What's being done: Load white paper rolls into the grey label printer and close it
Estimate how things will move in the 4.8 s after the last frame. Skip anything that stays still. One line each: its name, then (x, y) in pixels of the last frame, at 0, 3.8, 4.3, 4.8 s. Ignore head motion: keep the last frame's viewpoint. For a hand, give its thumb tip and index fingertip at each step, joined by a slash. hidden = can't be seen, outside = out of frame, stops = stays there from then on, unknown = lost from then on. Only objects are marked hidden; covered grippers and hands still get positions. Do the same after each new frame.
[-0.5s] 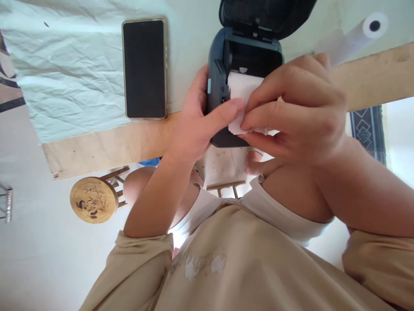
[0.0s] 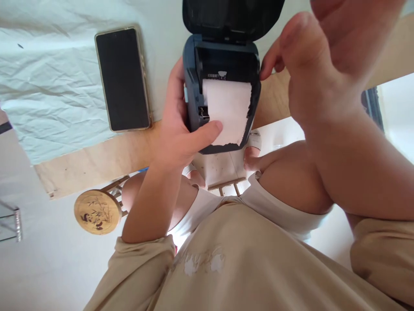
grey label printer: (223, 86) (216, 94) (216, 91) (215, 89)
white paper roll with wide black core: (226, 102) (259, 69) stops
left hand: (218, 137)/(201, 61) (186, 76)/(210, 78) (185, 76)/(208, 74) (189, 75)/(206, 66)

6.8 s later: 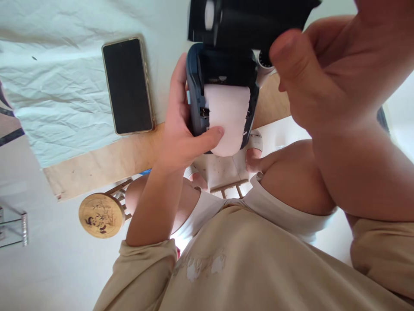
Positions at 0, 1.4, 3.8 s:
grey label printer: (223, 86) (219, 95) (220, 93)
white paper roll with narrow core: (227, 105) (223, 140) (225, 100)
left hand: (221, 133)/(198, 56) (199, 112)/(198, 63) (193, 98)/(215, 70)
right hand: (266, 53)/(267, 3) (231, 118)/(230, 67) (239, 97)/(229, 74)

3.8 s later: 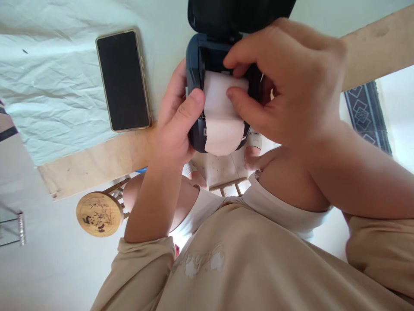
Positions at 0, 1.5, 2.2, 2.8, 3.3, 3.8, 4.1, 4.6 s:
grey label printer: (219, 86) (208, 83) (213, 80) (214, 80) (213, 81) (219, 88) (211, 83) (219, 86)
white paper roll with wide black core: (263, 62) (263, 62) (263, 62) (252, 61) (292, 42) (224, 61) (215, 89) (222, 98)
white paper roll with narrow core: (224, 95) (362, 20) (318, 28) (328, 26) stops
left hand: (190, 92)/(213, 63) (167, 66)/(212, 65) (174, 65)/(215, 61) (166, 62)/(215, 63) (176, 62)/(218, 62) (190, 75)/(207, 55) (185, 75)/(203, 62) (216, 108)/(198, 52)
right hand: (238, 91)/(228, 68) (329, 34)/outside (298, 58)/outside (257, 80)/(238, 40) (309, 42)/outside (245, 68)/(225, 55) (235, 108)/(228, 106) (286, 12)/outside

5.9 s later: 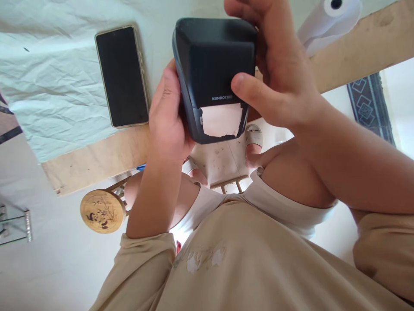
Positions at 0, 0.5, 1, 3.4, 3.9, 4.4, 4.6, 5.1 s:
grey label printer: (215, 78) (218, 77) (222, 81) (203, 82) (207, 83) stops
white paper roll with wide black core: (221, 119) (218, 120) (224, 90) (255, 41) stops
white paper roll with narrow core: (325, 19) (325, 19) (325, 19) hidden hidden hidden (217, 51) (218, 70)
left hand: (165, 64)/(196, 55) (172, 65)/(199, 70) (191, 63)/(217, 65) (162, 56)/(210, 60) (165, 57)/(208, 57) (181, 60)/(198, 63) (182, 66)/(201, 58) (181, 66)/(197, 70)
right hand: (239, 82)/outside (240, 101)/(229, 24) (235, 64)/(226, 51) unknown

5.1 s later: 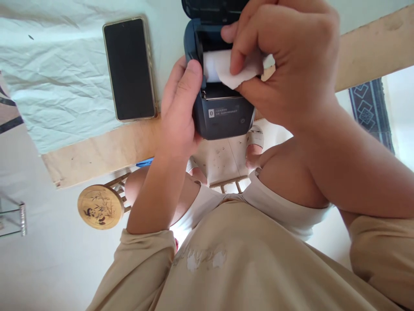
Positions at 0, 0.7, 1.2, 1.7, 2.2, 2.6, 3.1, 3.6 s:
grey label printer: (220, 78) (221, 65) (221, 69) (228, 67) (230, 69) (227, 74) (230, 78) (229, 82)
white paper roll with narrow core: (226, 67) (225, 80) (227, 84) (232, 90) (234, 111) (234, 116) (232, 129) (230, 129)
left hand: (193, 59)/(208, 64) (224, 95)/(210, 63) (225, 100)/(210, 63) (228, 122)/(201, 35) (225, 125)/(200, 27) (226, 127)/(197, 26) (219, 97)/(217, 61) (217, 99)/(216, 60)
right hand: (245, 66)/(236, 72) (240, 116)/(240, 103) (272, 76)/(252, 62) (298, 11)/outside (259, 83)/(257, 67) (251, 97)/(252, 79) (242, 104)/(249, 25) (238, 111)/(244, 36)

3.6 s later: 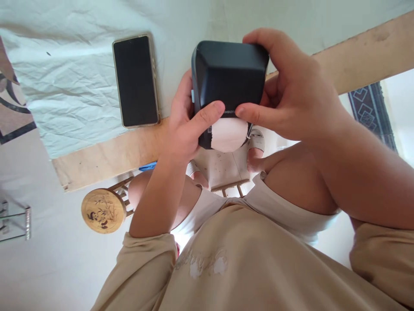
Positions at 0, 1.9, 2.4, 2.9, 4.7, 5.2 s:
grey label printer: (228, 91) (232, 86) (229, 85) (221, 79) (207, 75) (208, 77)
white paper roll with wide black core: (259, 44) (259, 44) (259, 44) (259, 44) (291, 39) hidden
white paper roll with narrow core: (229, 134) (230, 95) (266, 69) (315, 33) (291, 44) (291, 44)
left hand: (216, 108)/(215, 71) (202, 83)/(222, 67) (197, 71)/(227, 73) (178, 64)/(221, 73) (162, 65)/(211, 27) (163, 66)/(217, 29)
right hand: (237, 117)/(241, 50) (237, 97)/(235, 83) unknown

